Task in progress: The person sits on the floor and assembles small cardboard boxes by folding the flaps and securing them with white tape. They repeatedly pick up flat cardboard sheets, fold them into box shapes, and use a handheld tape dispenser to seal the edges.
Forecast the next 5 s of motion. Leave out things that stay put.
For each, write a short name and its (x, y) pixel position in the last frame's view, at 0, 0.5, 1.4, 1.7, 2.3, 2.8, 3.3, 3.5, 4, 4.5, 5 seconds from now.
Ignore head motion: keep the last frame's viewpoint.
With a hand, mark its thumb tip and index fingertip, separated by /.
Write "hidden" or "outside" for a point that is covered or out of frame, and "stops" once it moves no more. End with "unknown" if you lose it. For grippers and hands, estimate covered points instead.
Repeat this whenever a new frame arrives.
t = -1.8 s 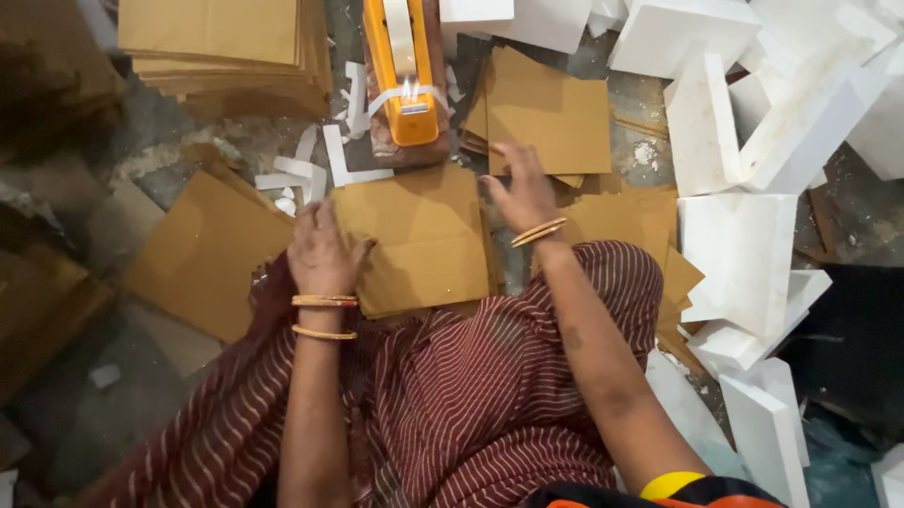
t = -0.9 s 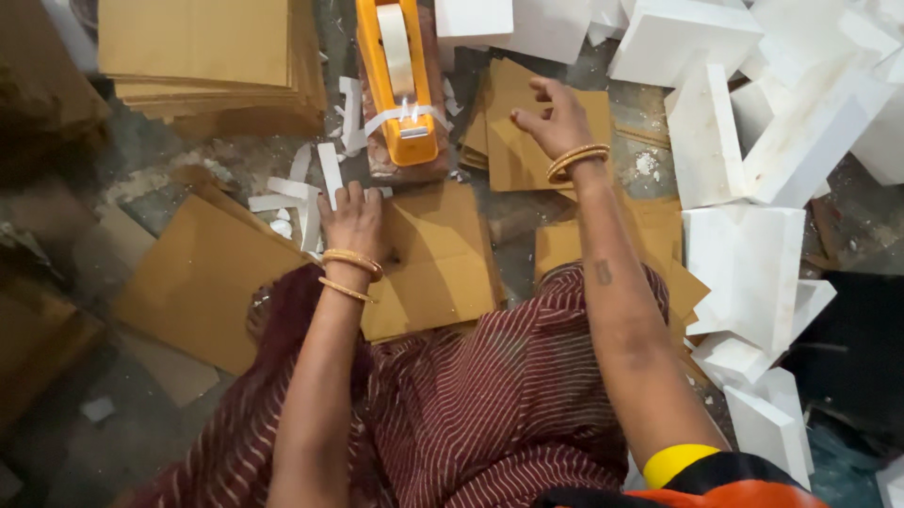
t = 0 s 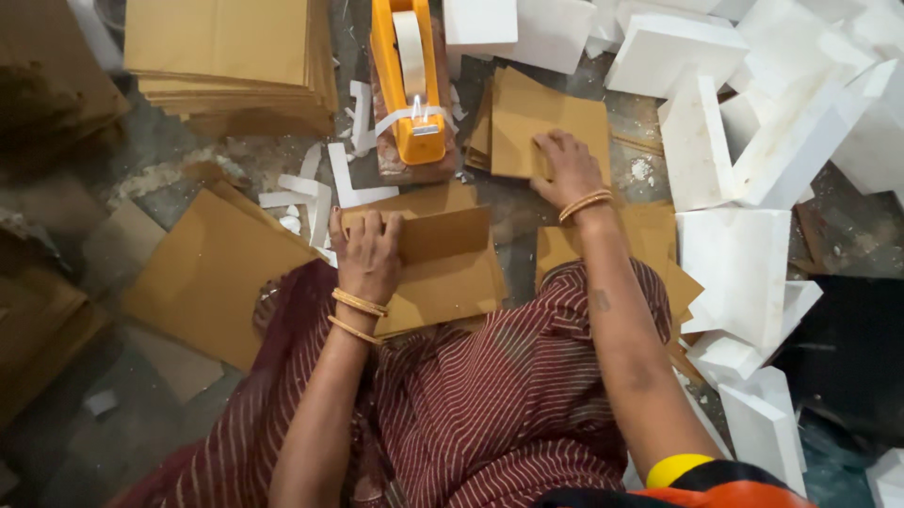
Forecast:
creased brown cardboard sheet: (428, 260) (422, 247) (417, 235) (416, 245) (415, 301) (395, 200) (399, 183) (401, 193) (411, 194) stops
brown cardboard sheet: (551, 134) (632, 99) (538, 167) (538, 167) (538, 167) (538, 167) (538, 167) (538, 167) (538, 167) (546, 161) (569, 137)
white L-shaped foam piece: (480, 24) (480, 24) outside (515, 37) (427, 237) (399, 254) (405, 223) (406, 237) (416, 235) stops
left hand: (385, 239)/(394, 215) (375, 234)/(374, 209) (377, 226)/(375, 203) (374, 223)/(380, 195) (362, 220)/(377, 197) (368, 188)/(370, 187) (383, 219)/(375, 192) (392, 227)/(382, 204) (421, 230)/(409, 197) (415, 221)/(399, 187) (418, 223)/(401, 204)
right hand: (536, 184)/(540, 139) (662, 112)/(674, 91) outside (554, 79)/(560, 39) (505, 283)/(482, 266) (474, 272)/(421, 253) (452, 264)/(430, 223) (471, 238)/(491, 186) (446, 222)/(456, 186) (513, 199)/(530, 155) (580, 162)/(579, 145)

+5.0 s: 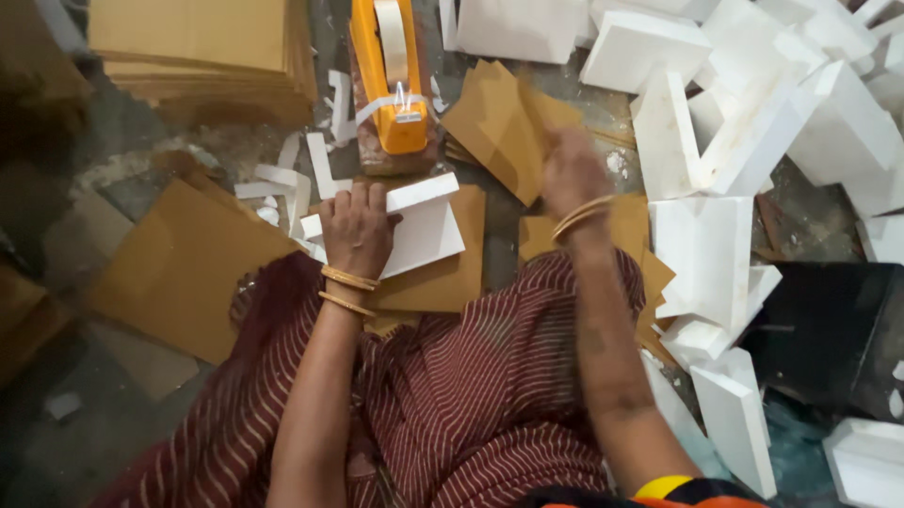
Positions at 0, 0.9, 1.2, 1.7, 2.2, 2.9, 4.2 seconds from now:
brown cardboard sheet: (544, 130) (517, 130) (523, 105) (491, 158) (508, 120) (399, 239) (398, 233)
white L-shaped foam piece: (400, 223) (399, 216) (398, 218) (394, 218) (393, 226) (390, 187) (385, 191)
left hand: (397, 216)/(379, 197) (395, 213)/(378, 193) (387, 213)/(376, 194) (392, 214)/(374, 192) (386, 219)/(374, 187) stops
right hand: (555, 153)/(553, 137) (525, 154)/(555, 110) (547, 134)/(568, 124) (519, 175)/(512, 154) (535, 156)/(527, 132) (429, 269)/(406, 238) (417, 218)/(435, 160)

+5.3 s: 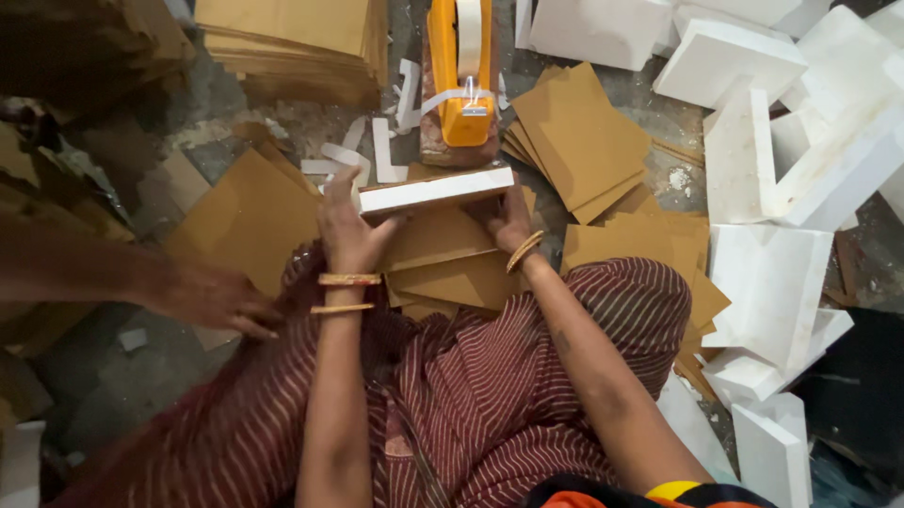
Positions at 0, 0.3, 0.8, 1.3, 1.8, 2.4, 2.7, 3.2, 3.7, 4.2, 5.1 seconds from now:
creased brown cardboard sheet: (435, 175) (433, 179) (434, 171) (439, 173) (436, 172) (442, 168) (438, 169) (440, 166) (437, 163) (441, 167) (454, 196)
brown cardboard sheet: (439, 226) (439, 229) (436, 222) (441, 222) (437, 221) (447, 217) (446, 217) (447, 215) (444, 214) (449, 216) (455, 242)
white L-shaped foam piece: (436, 189) (435, 193) (435, 182) (441, 184) (436, 183) (439, 181) (437, 182) (437, 177) (435, 174) (439, 178) (449, 207)
left hand: (406, 217)/(362, 172) (415, 218)/(370, 189) (308, 255)/(310, 237) (289, 215)/(285, 210) (349, 161)/(355, 164) (447, 196)/(424, 172) (428, 190)/(425, 175) (421, 187)/(424, 172) (426, 188)/(427, 171) (421, 193)/(430, 170) (437, 216)/(445, 191)
right hand: (469, 209)/(489, 173) (467, 217)/(487, 175) (468, 209)/(491, 174) (476, 210)/(492, 183) (468, 208)/(487, 182) (458, 202)/(469, 183) (526, 161)/(519, 132) (492, 145)/(493, 153) (487, 194)/(487, 197) (507, 185)/(505, 165) (496, 196)/(492, 178)

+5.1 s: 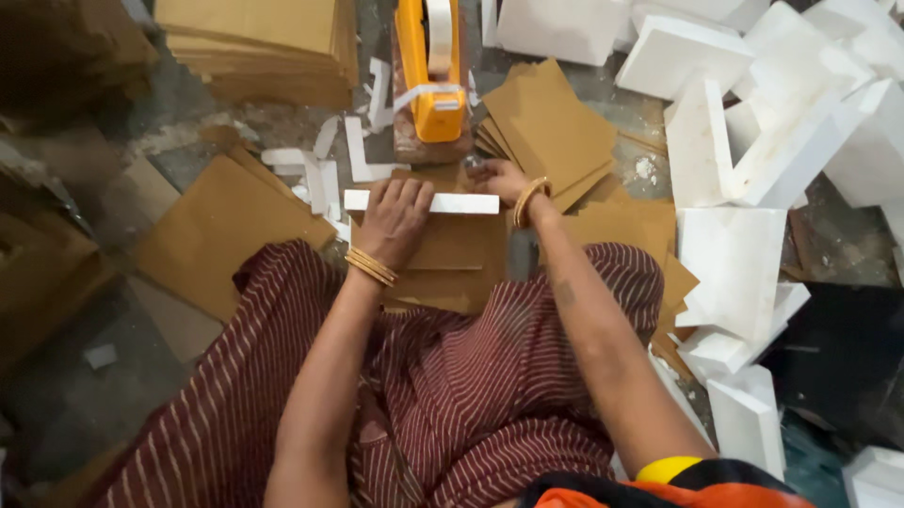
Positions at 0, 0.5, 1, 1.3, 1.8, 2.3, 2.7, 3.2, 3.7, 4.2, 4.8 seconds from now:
creased brown cardboard sheet: (435, 190) (444, 174) (470, 172) (461, 164) (493, 140) (493, 140) (489, 138) (497, 160) (492, 205) (491, 191) (453, 153)
brown cardboard sheet: (438, 237) (451, 223) (474, 217) (467, 211) (494, 190) (495, 190) (484, 191) (484, 211) (491, 247) (485, 246) (484, 206)
white L-shaped foam piece: (431, 202) (444, 185) (470, 181) (472, 172) (494, 150) (494, 149) (492, 147) (498, 169) (494, 216) (495, 201) (475, 148)
left hand: (419, 211)/(426, 186) (392, 203)/(409, 175) (416, 199)/(418, 176) (406, 189)/(417, 167) (434, 173)/(424, 150) (457, 160)/(433, 146) (445, 179)/(431, 149) (432, 193)/(435, 155) (446, 225)/(439, 198) (438, 221)/(431, 190) (441, 212)/(428, 182)
right hand: (475, 191)/(470, 174) (503, 207)/(499, 179) (468, 85)/(462, 94) (467, 140)/(464, 136) (454, 186)/(452, 181) (453, 185)/(450, 185) (478, 151)/(481, 148) (449, 152)/(456, 152) (458, 195)/(461, 195) (466, 219)/(472, 185) (503, 218)/(501, 206)

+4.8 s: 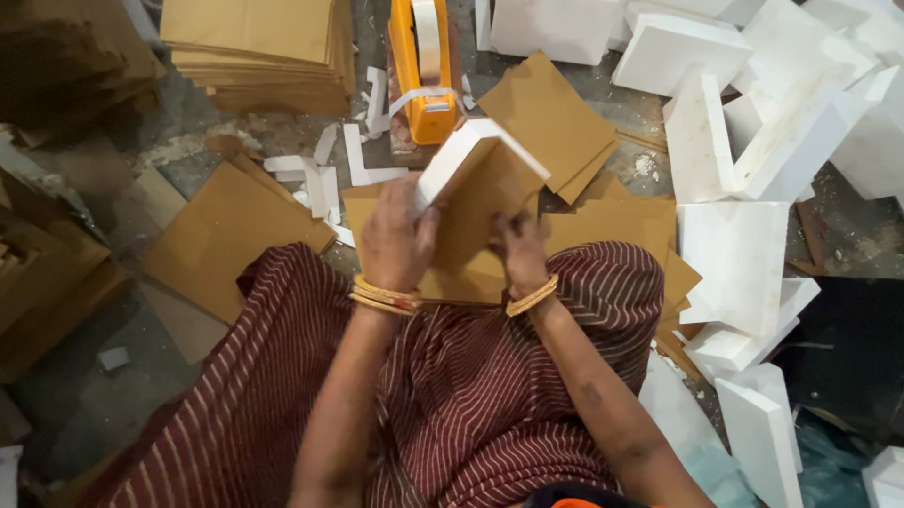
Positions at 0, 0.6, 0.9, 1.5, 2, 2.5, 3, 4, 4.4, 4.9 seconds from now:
creased brown cardboard sheet: (445, 150) (415, 167) (413, 167) (409, 155) (419, 160) (415, 154) (418, 201) (464, 170) (456, 158) (485, 138)
brown cardboard sheet: (477, 202) (428, 214) (428, 214) (421, 208) (427, 211) (420, 205) (435, 248) (466, 219) (460, 207) (489, 186)
white L-shaped foam piece: (466, 144) (414, 179) (412, 179) (408, 166) (418, 172) (412, 166) (419, 222) (465, 180) (463, 167) (486, 148)
left hand: (434, 208)/(419, 178) (401, 193)/(401, 155) (409, 195)/(401, 155) (400, 181)/(400, 158) (400, 179)/(412, 152) (395, 185)/(409, 155) (416, 226)/(428, 202) (408, 201)/(406, 172) (409, 192)/(409, 163) (431, 171)/(428, 140)
right hand: (497, 213)/(497, 202) (472, 95)/(466, 99) (439, 84)/(440, 95) (457, 189)/(454, 184) (477, 186)/(480, 163) (445, 138)/(442, 147) (464, 193)/(457, 174) (514, 116)/(505, 103) (459, 141)/(458, 147) (451, 190)/(448, 184)

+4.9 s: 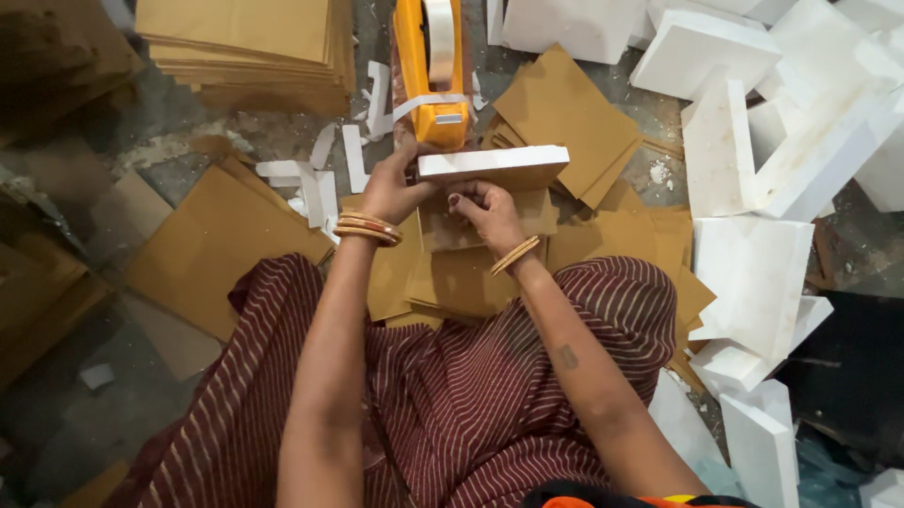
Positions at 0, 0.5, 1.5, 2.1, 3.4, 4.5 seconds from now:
creased brown cardboard sheet: (492, 150) (496, 153) (484, 217) (482, 224) (514, 159) hidden
brown cardboard sheet: (494, 199) (495, 202) (476, 266) (479, 276) (582, 173) hidden
white L-shaped foam piece: (493, 159) (497, 164) (483, 229) (479, 236) (529, 167) hidden
left hand: (435, 182)/(432, 150) (440, 192)/(433, 159) (422, 233)/(428, 202) (433, 241)/(426, 212) (409, 234)/(410, 218) (466, 259)/(473, 200)
right hand: (455, 200)/(452, 194) (466, 206)/(474, 202) (463, 200)/(461, 204) (491, 246)/(504, 214) (602, 216)/(605, 193) (749, 318)/(791, 315)

